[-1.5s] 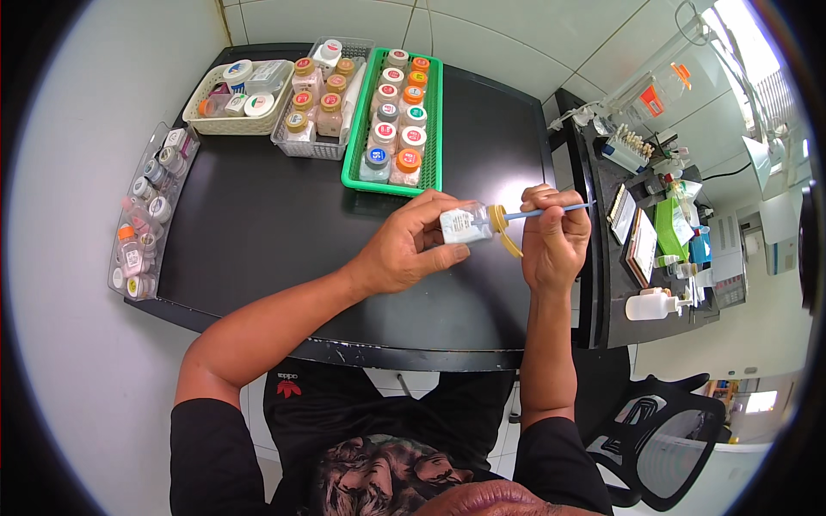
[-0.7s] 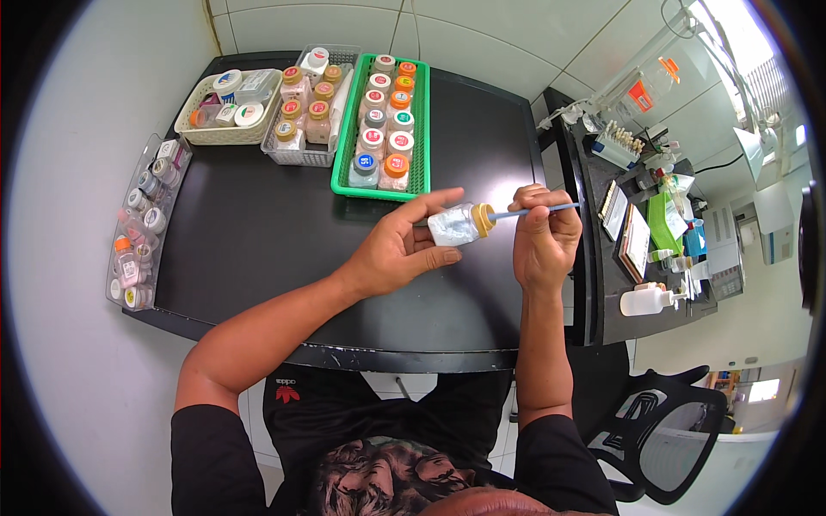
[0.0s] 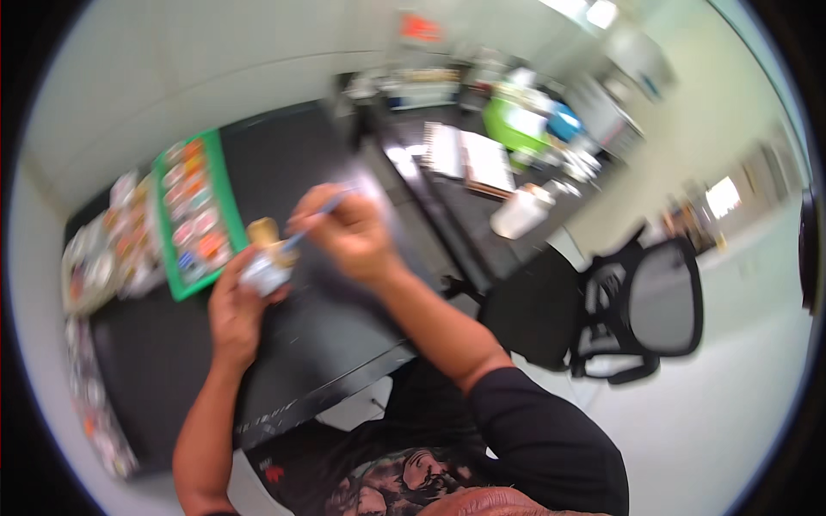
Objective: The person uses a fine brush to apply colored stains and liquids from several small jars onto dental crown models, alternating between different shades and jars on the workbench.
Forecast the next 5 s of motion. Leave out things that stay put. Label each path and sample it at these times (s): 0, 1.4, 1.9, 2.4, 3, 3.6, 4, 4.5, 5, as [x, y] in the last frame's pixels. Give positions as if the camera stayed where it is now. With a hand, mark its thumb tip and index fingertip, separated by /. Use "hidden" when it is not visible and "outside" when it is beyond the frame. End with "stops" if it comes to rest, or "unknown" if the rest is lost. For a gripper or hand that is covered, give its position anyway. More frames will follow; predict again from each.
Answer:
small clear powder bottle with gold flip cap: [270, 268] [282, 263] [281, 261] [290, 264] [277, 265] stops
left hand: [247, 284]/[251, 244] [294, 289]/[276, 241] [293, 285]/[273, 237] [278, 292]/[288, 244] [270, 287]/[270, 233] [287, 294]/[285, 247] [283, 293]/[283, 250] [274, 293]/[281, 254] [275, 297]/[273, 252]
right hand: [302, 214]/[301, 222] [311, 220]/[309, 220] [315, 222]/[312, 217] [339, 202]/[326, 202] [328, 211]/[318, 209] [326, 214]/[316, 214] [321, 222]/[314, 222] [331, 214]/[320, 211] [335, 212]/[321, 210]

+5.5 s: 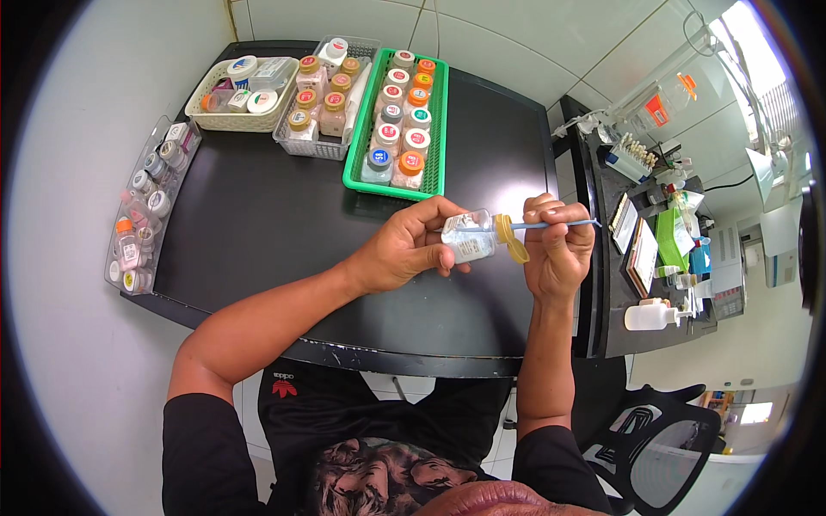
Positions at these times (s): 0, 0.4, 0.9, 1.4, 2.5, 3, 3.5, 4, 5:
left hand: [457, 255]/[471, 219] [460, 250]/[482, 200] [467, 261]/[483, 216] [464, 259]/[481, 221] [465, 248]/[480, 202] [464, 258]/[480, 201] [465, 250]/[479, 197] [467, 260]/[481, 198] [465, 253]/[474, 208]

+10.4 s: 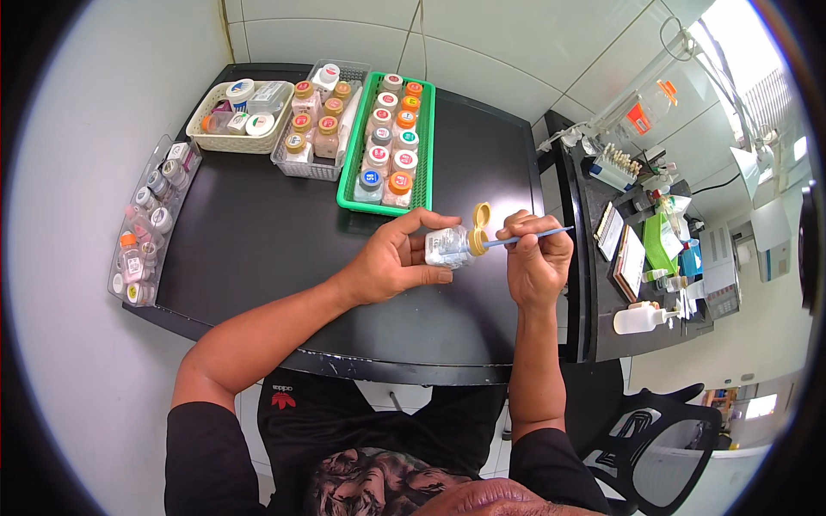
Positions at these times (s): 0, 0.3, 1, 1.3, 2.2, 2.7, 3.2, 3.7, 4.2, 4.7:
small clear powder bottle with gold flip cap: [453, 245] [451, 239] [431, 233] [417, 233] [443, 245] [452, 251] [451, 249] [444, 252] stops
thin light blue spatula tool: [512, 239] [521, 230] [498, 219] [491, 217] [490, 238] [504, 238] [510, 234] [493, 245] [495, 241] [508, 231]
left hand: [448, 275]/[457, 217] [448, 269]/[455, 219] [424, 264]/[426, 210] [420, 258]/[420, 202] [445, 274]/[452, 226] [451, 281]/[461, 226] [453, 277]/[467, 216] [454, 282]/[461, 236] [453, 280]/[460, 238] [458, 282]/[452, 248]
right hand: [527, 238]/[515, 228] [548, 226]/[537, 218] [490, 220]/[485, 221] [476, 221]/[480, 221] [494, 230]/[490, 230] [511, 231]/[504, 228] [529, 227]/[519, 222] [509, 238]/[500, 234] [507, 236]/[499, 232] [529, 222]/[524, 217]

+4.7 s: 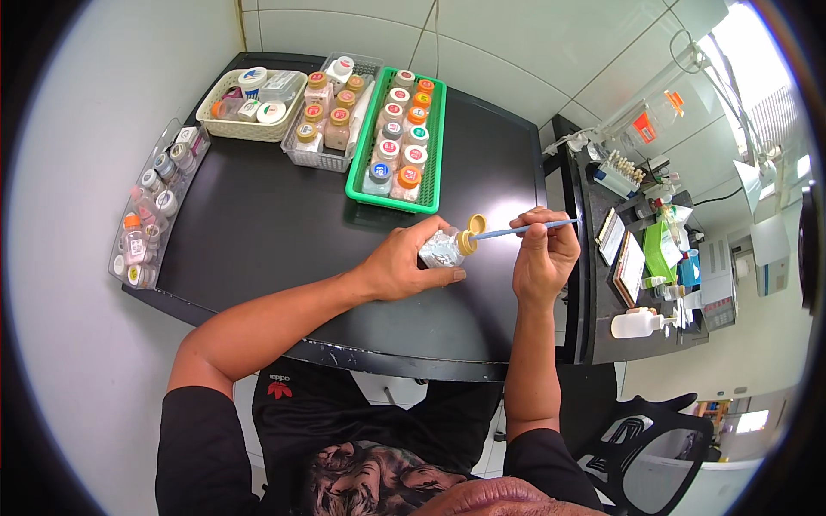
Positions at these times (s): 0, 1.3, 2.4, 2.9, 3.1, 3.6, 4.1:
left hand: [462, 278]/[457, 245] [450, 267]/[441, 224] [458, 270]/[466, 236] [459, 272]/[467, 239] [459, 271]/[464, 239] [461, 276]/[462, 238] [461, 283]/[457, 239]
right hand: [535, 222]/[529, 217] [492, 236]/[494, 228] [512, 222]/[506, 226] stops

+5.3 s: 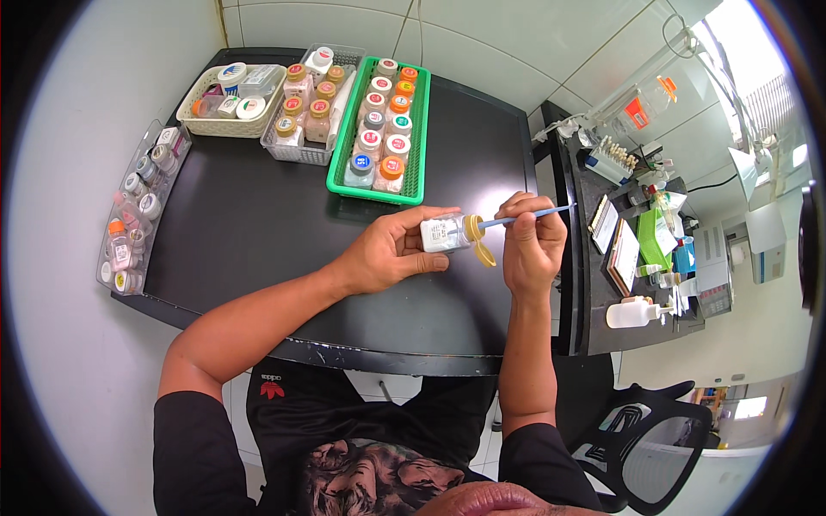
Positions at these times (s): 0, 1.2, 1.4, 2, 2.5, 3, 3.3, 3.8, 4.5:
small clear powder bottle with gold flip cap: [450, 232] [454, 226] [452, 231] [438, 237] [426, 240] [428, 244] [428, 242] [412, 244] [447, 246]
thin light blue spatula tool: [512, 218] [515, 211] [516, 214] [514, 218] [508, 220] [509, 219] [542, 207] [523, 208] hidden
left hand: [444, 265]/[458, 209] [440, 247]/[454, 202] [444, 259]/[455, 201] [437, 262]/[447, 210] [434, 270]/[455, 220] [444, 279]/[455, 227] [441, 277]/[454, 223] [434, 255]/[438, 249] [423, 220]/[459, 234]
right hand: [515, 210]/[503, 213] [533, 202]/[516, 201] [533, 203]/[518, 203] [531, 205]/[521, 212] [529, 203]/[518, 216] [533, 203]/[519, 214] [585, 201]/[560, 199] [550, 197]/[530, 196] [431, 259]/[452, 223]

